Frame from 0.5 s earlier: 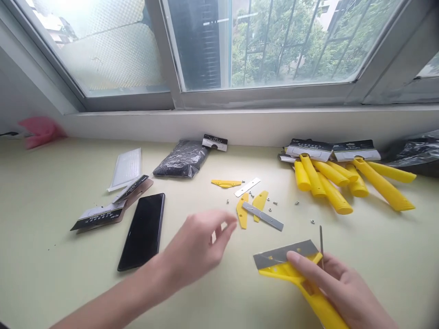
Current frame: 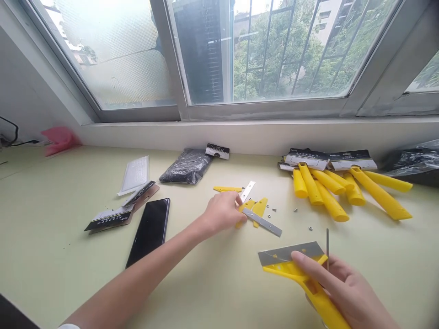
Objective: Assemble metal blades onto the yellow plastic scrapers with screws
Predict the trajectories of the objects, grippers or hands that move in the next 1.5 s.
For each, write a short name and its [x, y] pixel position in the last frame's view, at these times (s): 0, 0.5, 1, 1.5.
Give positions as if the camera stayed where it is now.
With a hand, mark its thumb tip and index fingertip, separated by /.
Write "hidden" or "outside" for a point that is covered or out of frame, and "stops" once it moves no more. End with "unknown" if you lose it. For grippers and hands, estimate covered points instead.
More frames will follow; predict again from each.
yellow scraper with metal blade: [301, 279] [304, 277] [293, 282] [290, 288]
yellow plastic clamp plate: [241, 213] [234, 193] [249, 247] [262, 266]
thin metal screwdriver: [321, 250] [327, 249] [313, 253] [314, 257]
left hand: [249, 220]/[243, 209] [242, 195]/[237, 190] [244, 237]/[247, 244] [253, 256]/[242, 262]

